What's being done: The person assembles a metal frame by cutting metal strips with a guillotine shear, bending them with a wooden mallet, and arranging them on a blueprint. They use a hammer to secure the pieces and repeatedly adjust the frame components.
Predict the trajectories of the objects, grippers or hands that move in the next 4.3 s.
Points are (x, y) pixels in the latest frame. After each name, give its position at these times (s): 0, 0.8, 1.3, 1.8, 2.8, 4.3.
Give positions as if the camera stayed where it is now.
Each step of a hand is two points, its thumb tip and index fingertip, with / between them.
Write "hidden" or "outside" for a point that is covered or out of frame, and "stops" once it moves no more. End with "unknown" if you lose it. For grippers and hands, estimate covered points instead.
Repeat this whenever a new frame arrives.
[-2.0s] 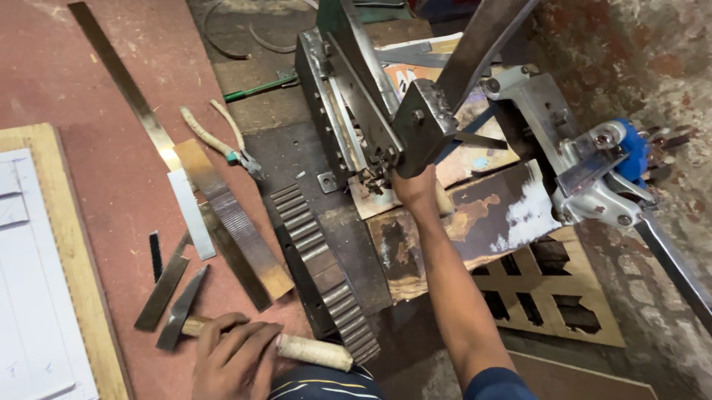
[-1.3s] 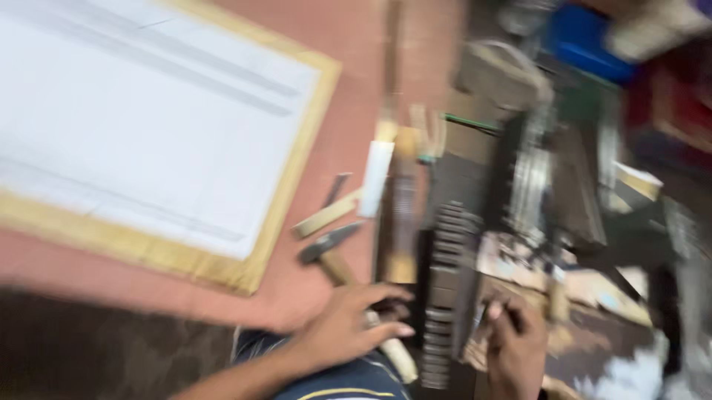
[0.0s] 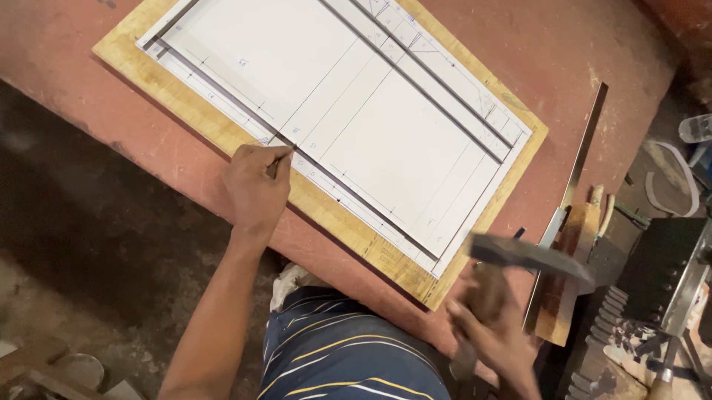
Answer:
wooden-handled hammer: (489, 291) (313, 161) (310, 166) (309, 167) outside (344, 196)
small dark metal piece: (290, 151) (278, 152) (277, 155) (279, 161) (283, 172) hidden
left hand: (289, 156)/(289, 149) (279, 155)/(263, 144) (279, 156)/(261, 143) (239, 175)/(244, 152) (454, 332)/(454, 327) (297, 176)/(279, 162)
right hand: (450, 303)/(464, 274) (319, 191)/(320, 139) (313, 191)/(314, 141) (313, 194)/(309, 146) (526, 364)/(537, 383) (346, 223)/(351, 172)

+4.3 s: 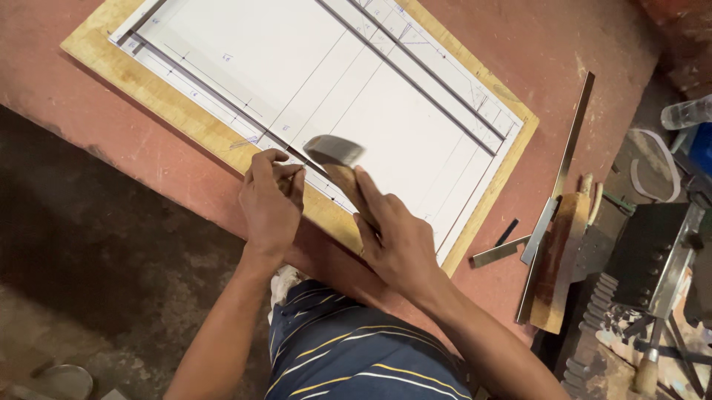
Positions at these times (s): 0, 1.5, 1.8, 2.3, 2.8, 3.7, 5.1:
wooden-handled hammer: (353, 189) (339, 175) (336, 185) (328, 186) (457, 199) (359, 214) (306, 110)
small dark metal piece: (300, 168) hidden hidden hidden (287, 151) stops
left hand: (301, 170)/(282, 157) (266, 133)/(279, 127) (267, 132)/(279, 130) (264, 133)/(275, 128) (255, 136)/(267, 116) (247, 146)/(255, 114) (228, 179)/(224, 147)
right hand: (356, 216)/(361, 165) (345, 213)/(348, 162) (344, 209)/(348, 159) (345, 217)/(339, 169) (371, 151)/(384, 172) (306, 198)/(336, 216) (294, 129)/(297, 128)

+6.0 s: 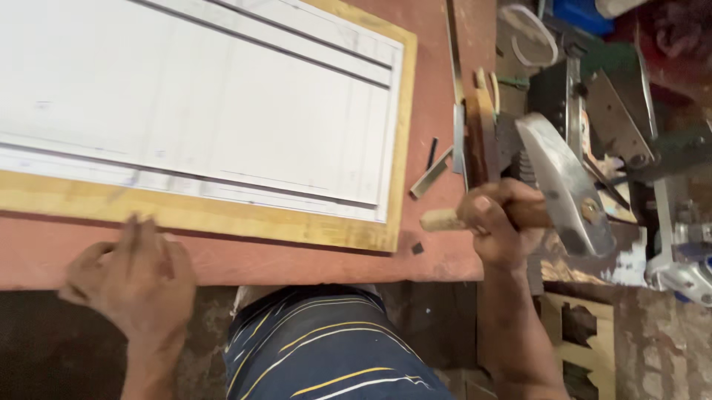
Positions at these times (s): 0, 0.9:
wooden-handled hammer: (525, 213) (551, 242)
left hand: (173, 243)/(160, 228) (385, 237)/(392, 223)
right hand: (482, 200)/(492, 212) (517, 233)/(525, 244)

